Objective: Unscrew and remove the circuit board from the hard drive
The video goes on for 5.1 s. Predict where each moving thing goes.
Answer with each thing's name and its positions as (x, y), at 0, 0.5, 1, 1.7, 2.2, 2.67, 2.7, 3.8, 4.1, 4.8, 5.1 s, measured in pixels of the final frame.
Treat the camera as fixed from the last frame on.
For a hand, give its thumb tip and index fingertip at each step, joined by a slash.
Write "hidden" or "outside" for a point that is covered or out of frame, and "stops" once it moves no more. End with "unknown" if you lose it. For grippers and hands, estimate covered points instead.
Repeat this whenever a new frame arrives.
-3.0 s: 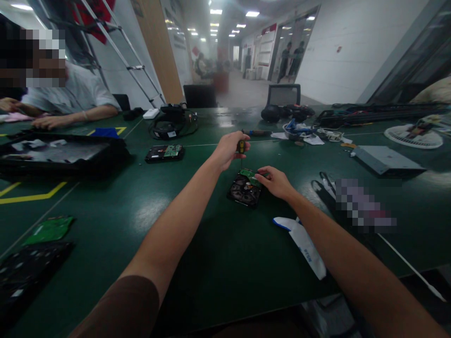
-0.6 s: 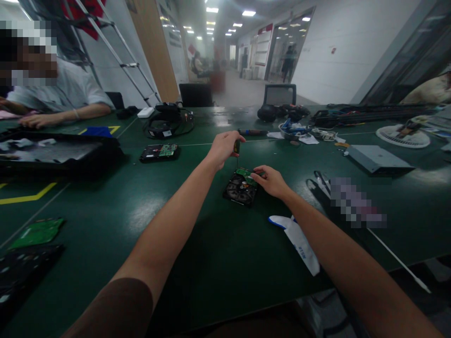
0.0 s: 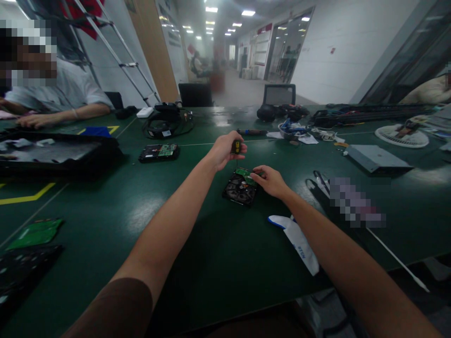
right hand: (252, 174)/(253, 171) (252, 175)/(253, 171) (252, 175)/(253, 171) (252, 175)/(253, 171) (252, 174)/(253, 171) (252, 174)/(253, 171) (252, 174)/(253, 171) (248, 180)/(252, 168) (247, 201)/(250, 164) (251, 195)/(253, 163) (256, 171)/(254, 167)

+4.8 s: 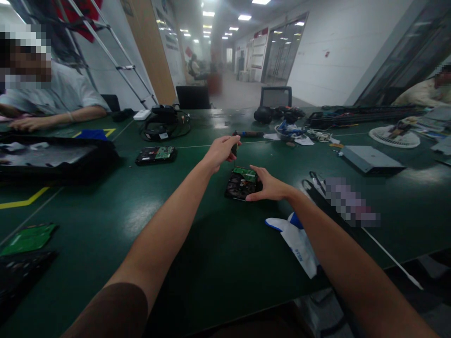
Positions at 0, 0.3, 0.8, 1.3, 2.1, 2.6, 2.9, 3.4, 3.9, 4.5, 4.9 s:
right hand: (248, 197)/(250, 165) (252, 172)/(251, 168) stops

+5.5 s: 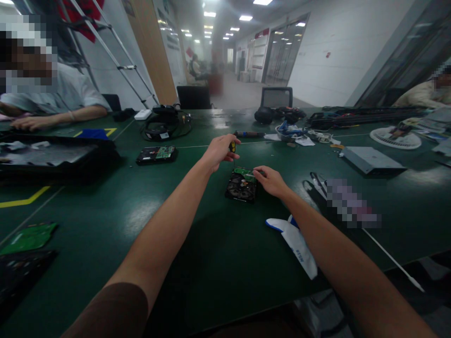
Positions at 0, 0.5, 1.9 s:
right hand: (254, 172)/(253, 171) (254, 172)/(253, 171) (263, 156)/(261, 155)

